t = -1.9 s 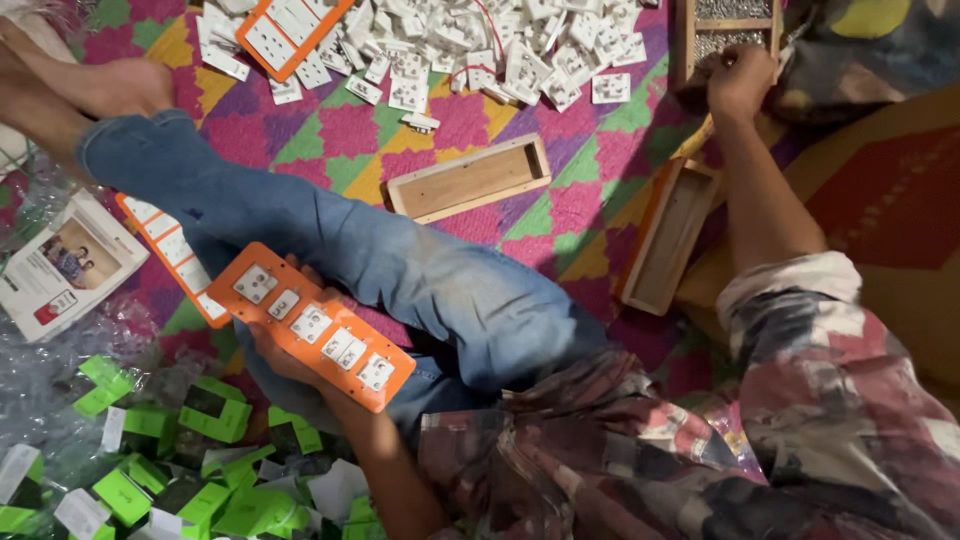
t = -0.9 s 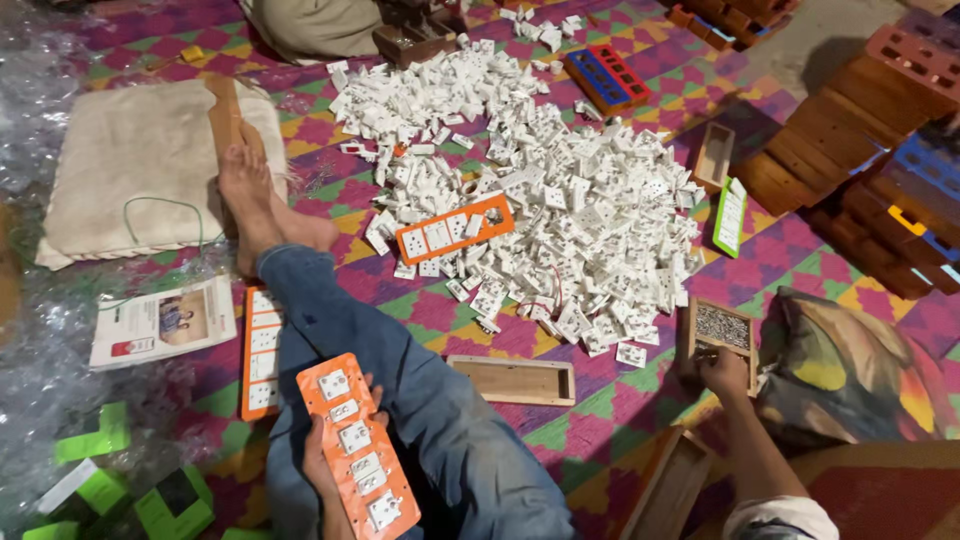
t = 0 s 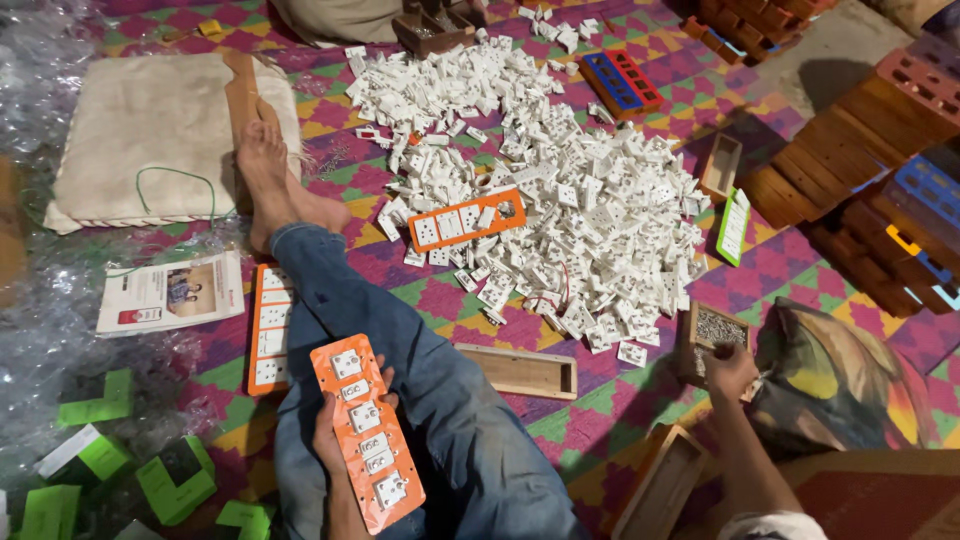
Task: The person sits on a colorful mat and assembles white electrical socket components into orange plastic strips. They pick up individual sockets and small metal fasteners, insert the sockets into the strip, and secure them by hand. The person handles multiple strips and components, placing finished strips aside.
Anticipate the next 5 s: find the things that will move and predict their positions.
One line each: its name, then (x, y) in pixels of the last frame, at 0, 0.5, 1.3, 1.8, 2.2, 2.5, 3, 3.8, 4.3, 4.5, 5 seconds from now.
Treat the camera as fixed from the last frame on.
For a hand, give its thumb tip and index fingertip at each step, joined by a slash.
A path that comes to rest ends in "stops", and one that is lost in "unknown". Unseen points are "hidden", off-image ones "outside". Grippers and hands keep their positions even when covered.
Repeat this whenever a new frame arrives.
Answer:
orange switchboard plate with white sockets: (367, 430) (384, 408) (401, 434) (390, 428) (396, 413) (398, 404) (399, 417) (367, 407) (551, 397) (593, 400) (609, 405)
left hand: (324, 388)/(352, 346) (349, 379)/(373, 337) (380, 423)/(399, 389) (378, 404)/(402, 367) (377, 381)/(402, 354) (381, 382)/(402, 348) (391, 397)/(402, 360) (323, 399)/(344, 350) (541, 381)/(543, 325) (594, 365)/(602, 314) (616, 376)/(622, 339)
right hand: (703, 340)/(717, 331) (577, 290)/(581, 280) (423, 391)/(432, 373) (422, 361)/(426, 349) (425, 347)/(427, 339) (424, 345)/(428, 333) (425, 359)/(426, 351) (386, 354)/(357, 326) (593, 325)/(573, 302) (637, 324)/(626, 299) (654, 340)/(649, 322)

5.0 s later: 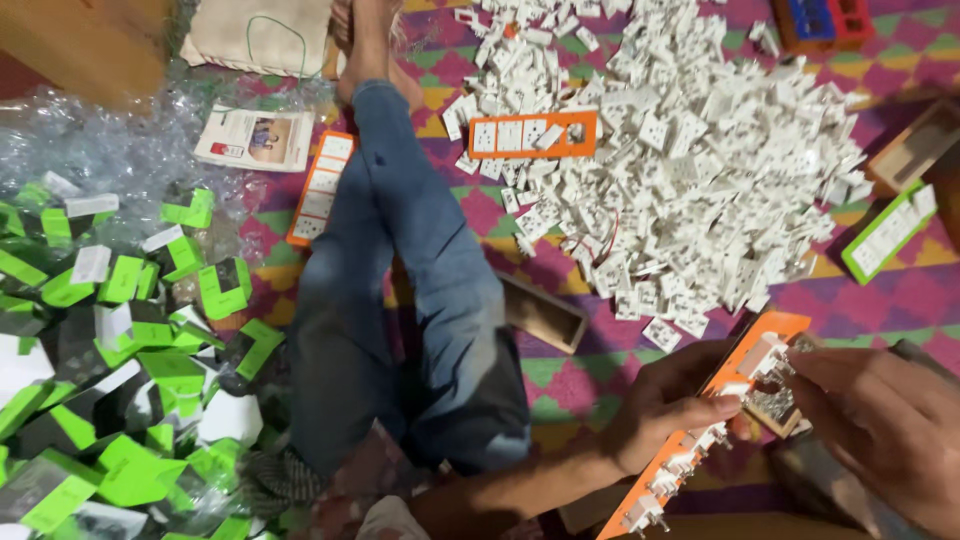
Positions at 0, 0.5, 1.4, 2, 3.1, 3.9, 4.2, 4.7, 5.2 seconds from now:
orange switchboard plate with white sockets: (702, 429) (675, 411) (684, 419) (673, 405) (678, 396) (674, 377) (691, 379) (677, 345) (649, 358)
left hand: (728, 405)/(752, 362) (690, 398)/(692, 348) (697, 406)/(718, 354) (689, 381)/(698, 341) (688, 351)/(695, 314) (694, 346)/(710, 319) (728, 345)/(756, 319) (678, 312)/(704, 305) (645, 319)/(685, 329)
right hand: (795, 379)/(802, 358) (744, 394)/(733, 377) (784, 371)/(785, 342) (760, 360)/(750, 334) (707, 345)/(704, 328) (772, 348)/(763, 311) (798, 336)/(805, 307) (788, 321)/(785, 297) (779, 327)/(774, 290)

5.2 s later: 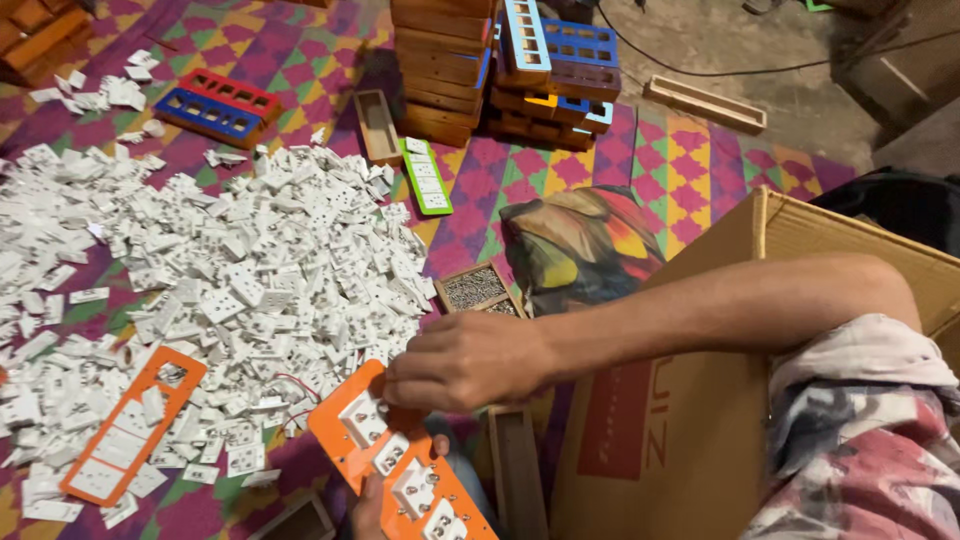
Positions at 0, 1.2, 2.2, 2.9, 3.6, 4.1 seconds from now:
orange switchboard plate with white sockets: (408, 477) (400, 493) (397, 499) (394, 504) (402, 505) (400, 512)
left hand: (368, 464)/(406, 413) (343, 487)/(386, 421) (333, 499)/(373, 421) (320, 497)/(379, 419) (323, 496)/(368, 412) (324, 503)/(358, 411)
right hand: (426, 404)/(392, 388) (426, 419)/(379, 407) (423, 418)/(378, 407) (417, 430)/(382, 420) (412, 432)/(383, 424) (402, 443)/(389, 425)

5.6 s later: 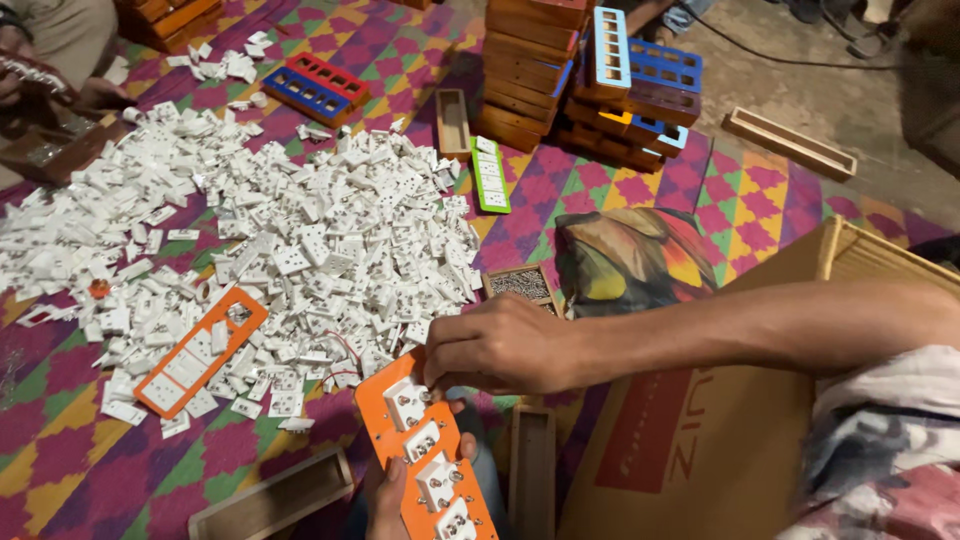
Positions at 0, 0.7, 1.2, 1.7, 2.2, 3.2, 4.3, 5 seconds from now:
orange switchboard plate with white sockets: (434, 472) (419, 459) (402, 451) (413, 454) (418, 456) (419, 462) (414, 456) (409, 456)
left hand: (388, 458)/(428, 396) (377, 449)/(407, 387) (359, 443)/(397, 384) (372, 449)/(390, 386) (371, 453)/(390, 381) (360, 435)/(404, 366) (352, 420)/(410, 351) (350, 419)/(412, 362)
right hand: (448, 389)/(436, 379) (426, 378)/(416, 367) (404, 376)/(393, 361) (430, 384)/(412, 369) (448, 370)/(410, 359) (432, 380)/(430, 363) (428, 356)/(407, 342) (417, 357)/(399, 342)

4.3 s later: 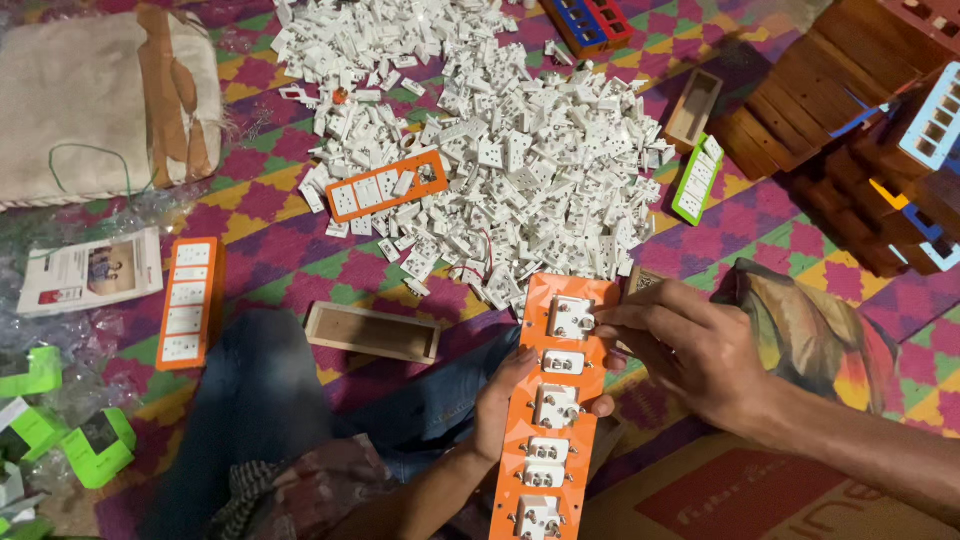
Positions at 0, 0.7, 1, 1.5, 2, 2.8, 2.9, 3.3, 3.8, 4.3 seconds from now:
orange switchboard plate with white sockets: (555, 408) (548, 406) (552, 407) (554, 407) (556, 407) (543, 394) (542, 393) (537, 390) stops
left hand: (525, 348)/(590, 322) (520, 346)/(586, 332) (526, 349)/(585, 326) (527, 350)/(589, 332) (527, 348)/(596, 337) (509, 332)/(578, 318) (507, 332)/(575, 316) (502, 329)/(569, 313) stops
right hand: (611, 334)/(604, 311) (601, 329)/(596, 308) (599, 333)/(601, 311) (600, 333)/(599, 312) (601, 332)/(603, 312) (596, 325)/(587, 298) (596, 325)/(586, 302) (594, 330)/(571, 289) (598, 327)/(583, 292) (589, 343)/(567, 283)

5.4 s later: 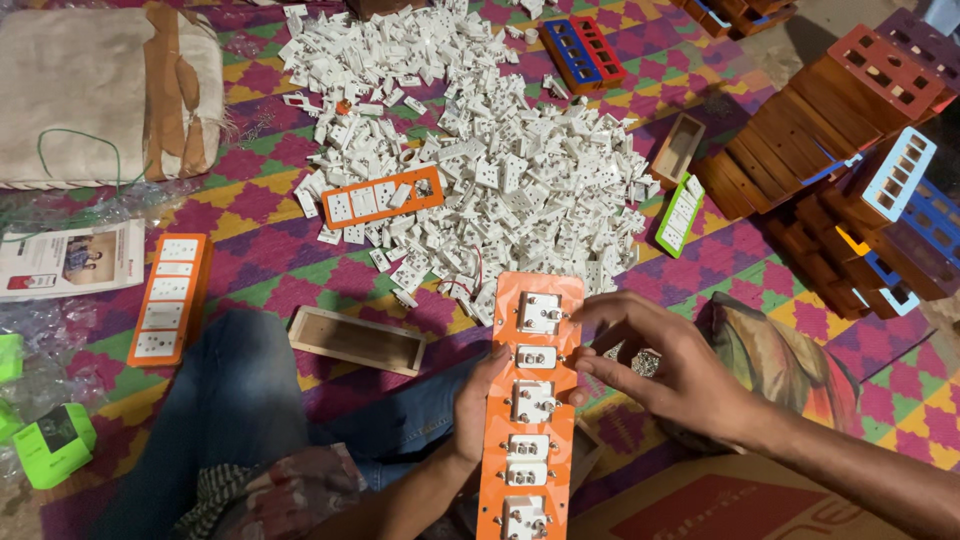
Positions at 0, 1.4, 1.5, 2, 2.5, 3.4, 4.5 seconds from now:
right hand: (586, 364)/(574, 326) (589, 371)/(579, 324) (587, 370)/(575, 336) (582, 372)/(568, 315) (586, 372)/(574, 323) (583, 369)/(569, 319) (584, 376)/(583, 350)

